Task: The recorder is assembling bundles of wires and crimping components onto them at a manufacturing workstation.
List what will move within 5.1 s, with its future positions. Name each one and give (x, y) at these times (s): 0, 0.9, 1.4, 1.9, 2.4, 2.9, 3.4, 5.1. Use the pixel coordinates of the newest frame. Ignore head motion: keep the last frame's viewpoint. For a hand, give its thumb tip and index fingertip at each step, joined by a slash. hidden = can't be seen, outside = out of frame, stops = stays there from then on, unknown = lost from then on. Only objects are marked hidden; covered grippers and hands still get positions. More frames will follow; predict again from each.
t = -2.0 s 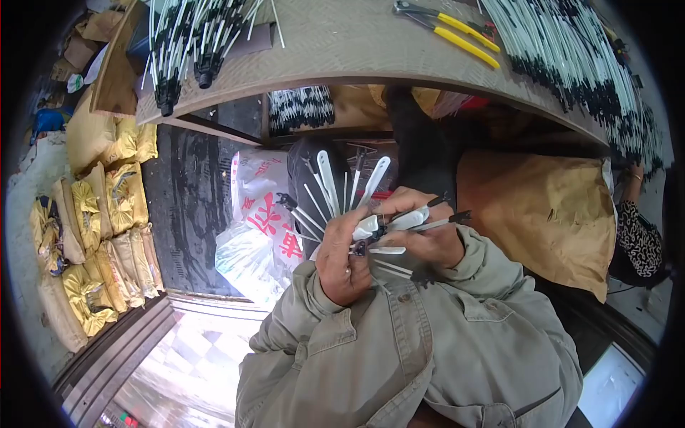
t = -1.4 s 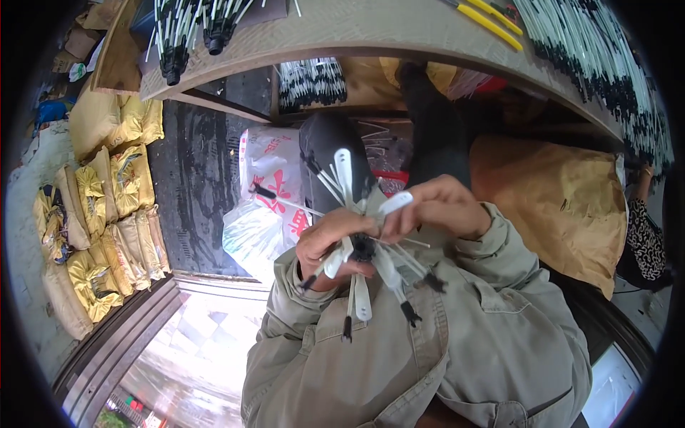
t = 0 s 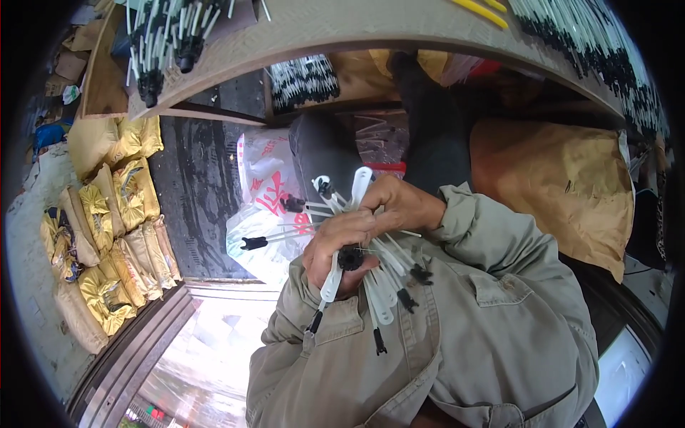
umbrella rib assembly with black hub: (351, 253) (346, 218) (349, 230) (355, 243) (352, 245) (358, 243) (362, 244) (368, 245)
yellow-handled pliers: (476, 9) (479, 28) (420, 186) (417, 220) (419, 225) (421, 211) (426, 245) (424, 258)
left hand: (382, 257)/(360, 232) (376, 226)/(365, 189) (385, 241)/(369, 207) (390, 269)/(373, 211) (385, 270)/(378, 221) (391, 257)/(382, 211) (391, 281)/(388, 222) (376, 294)/(383, 228)
right hand: (362, 246)/(367, 233) (466, 66)/(466, 72) (419, 151)/(403, 147) (451, 245)/(449, 215) (447, 241)/(432, 224) (433, 192)/(435, 188) (476, 284)/(430, 243) (451, 274)/(456, 282)

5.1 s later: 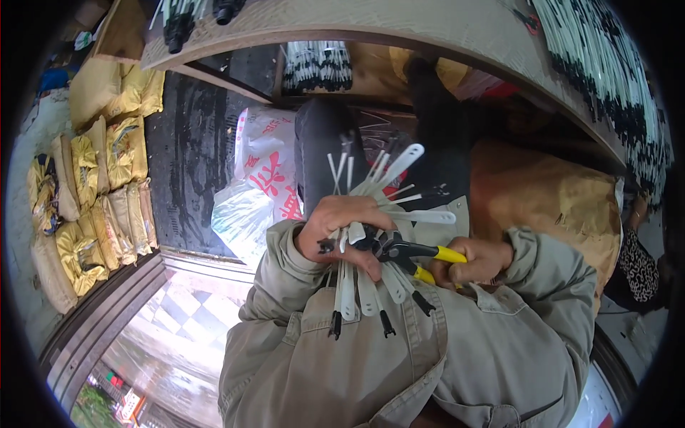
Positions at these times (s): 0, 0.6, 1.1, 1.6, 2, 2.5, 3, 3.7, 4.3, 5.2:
umbrella rib assembly with black hub: (364, 239) (361, 235) (365, 224) (109, 132) outside outside stops
yellow-handled pliers: (423, 260) (436, 240) (442, 223) (496, 30) (494, 10) (498, 11) (510, 23) stops
bundle of white ribs with black tips: hidden hidden hidden hidden hidden hidden hidden (506, 118) (422, 101) (396, 117)
left hand: (371, 289)/(387, 224) (384, 276)/(394, 226) (397, 273)/(394, 211) (68, 123)/(75, 110) unknown
right hand: (447, 279)/(448, 288) (467, 253)/(454, 241) (475, 235)/(454, 221) (509, 59)/(515, 41) (506, 36)/(516, 20) (502, 40)/(517, 27) outside (521, 144)/(521, 146) outside (608, 185)/(607, 187)

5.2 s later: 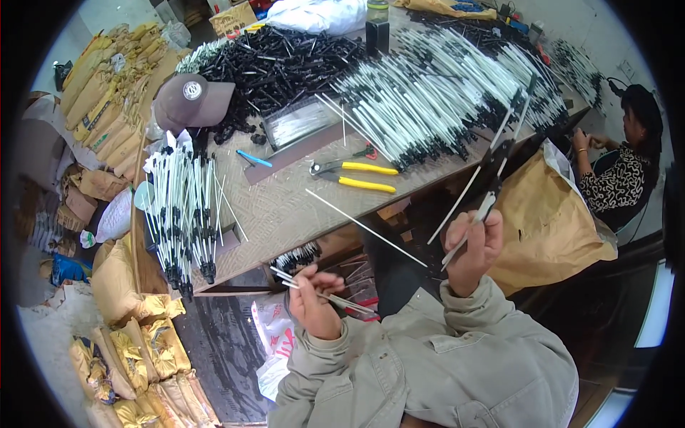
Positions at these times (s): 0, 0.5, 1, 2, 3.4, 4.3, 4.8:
bundle of white ribs with black tips: (319, 291) (324, 258) (304, 278) (347, 287) (344, 265) (260, 339) (294, 325)
white hinged rib with black joints: hidden hidden hidden hidden (409, 182) (407, 184) (358, 178)
left hand: (301, 280)/(313, 266) (306, 243)/(307, 229) (291, 266)/(294, 253) (336, 271)/(352, 268) (325, 246)/(340, 230) (193, 359)/(201, 346) (271, 312)/(290, 314)
right hand: (472, 222)/(474, 223) (367, 265)/(369, 260) (364, 111)/(371, 108) (344, 108)/(346, 108) (556, 245)/(535, 251) (409, 176)/(416, 172) (370, 180)/(379, 196)

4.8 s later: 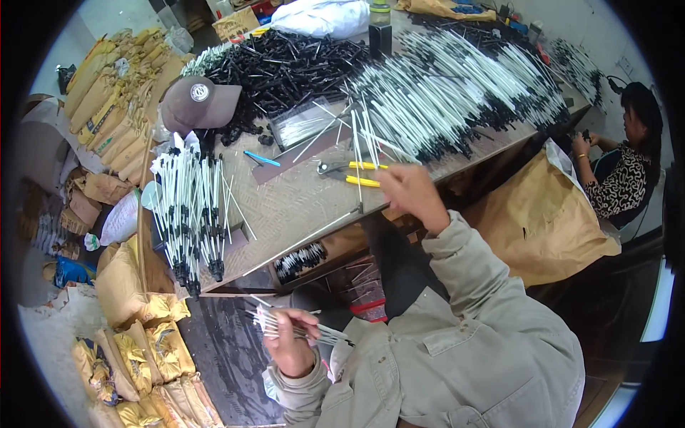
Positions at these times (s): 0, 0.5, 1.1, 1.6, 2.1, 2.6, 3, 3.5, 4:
bundle of white ribs with black tips: (300, 326) (325, 306) (331, 260) (338, 262) (341, 267) (332, 283) (350, 278) (343, 256) (333, 267)
left hand: (276, 313)/(295, 315) (334, 296)/(351, 299) (322, 232)/(332, 224) (338, 239)/(350, 236) (331, 249)/(337, 233) (320, 270)/(324, 258) (352, 267)/(360, 259) (333, 240)/(343, 224) (325, 248)/(324, 238)
right hand: (371, 179)/(381, 195) (346, 121)/(359, 113) (354, 88)/(358, 84) (480, 178)/(476, 165) (378, 271)/(373, 263) (362, 124)/(371, 124) (404, 67)/(396, 71) (458, 209)/(449, 214) (391, 246)/(390, 250)

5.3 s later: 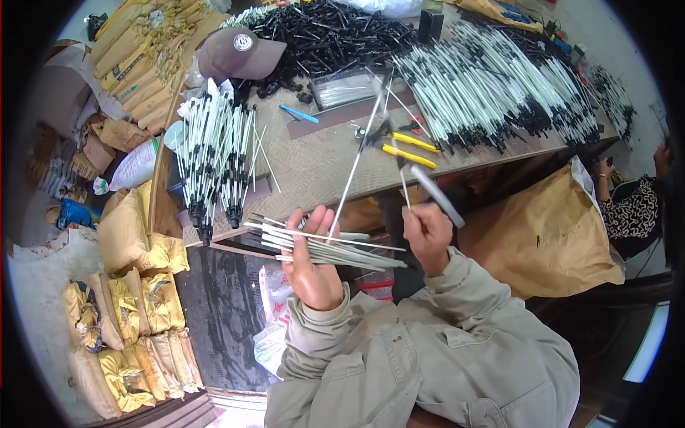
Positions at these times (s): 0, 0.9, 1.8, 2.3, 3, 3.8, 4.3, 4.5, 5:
bundle of white ribs with black tips: (321, 246) (326, 233) (365, 247) (384, 238) (374, 232) (388, 235) (359, 282) (334, 252) (355, 335)
white hinged rib with black joints: (398, 166) (372, 222) hidden hidden hidden hidden hidden hidden hidden
left hand: (293, 233)/(296, 212) (312, 219)/(310, 204) (381, 245)/(394, 237) (395, 225)/(403, 216) (387, 222)/(384, 211) (406, 247)/(410, 233) (404, 304)/(415, 279) (387, 270)/(388, 235) (398, 331)/(419, 310)
right hand: (405, 214)/(409, 215) (395, 256)/(396, 253) (442, 76)/(446, 81) (559, 232)/(563, 229) (415, 244)/(420, 231) (403, 238)/(408, 231) (399, 268)/(344, 269) (396, 257)/(343, 276) (391, 321)/(350, 263)

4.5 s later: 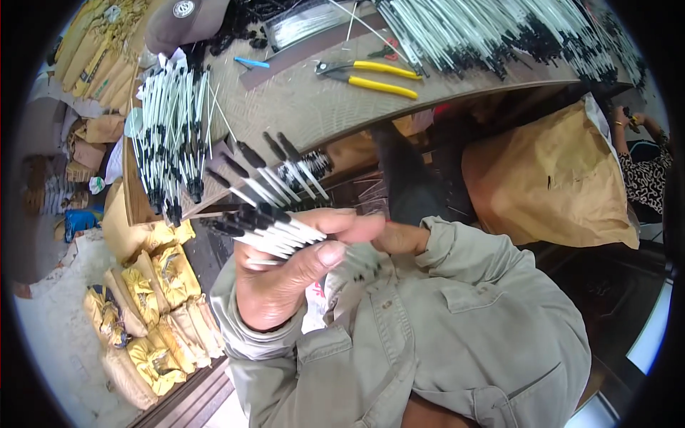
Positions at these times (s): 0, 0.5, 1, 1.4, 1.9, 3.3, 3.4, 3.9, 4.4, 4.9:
bundle of white ribs with black tips: (289, 219) (316, 318) (339, 306) (342, 285) (316, 153) (308, 137) (308, 137) (301, 138) stops
left hand: (333, 252)/(335, 202) (355, 324)/(380, 300) (343, 357)/(380, 346) (346, 346)/(377, 334) (347, 188)/(350, 170) (321, 152)/(327, 142) (320, 152)/(325, 142) (314, 158)/(308, 147) (312, 160)/(305, 145) (302, 156)/(305, 144)
right hand: (374, 211)/(321, 235) (372, 288)/(318, 225) (359, 239)/(320, 198) (388, 291)/(313, 217) (339, 26)/(320, 34) (351, 125)/(332, 116) (351, 125)/(332, 116) (345, 134)/(324, 120) (340, 141)/(322, 122) (334, 135)/(318, 121)

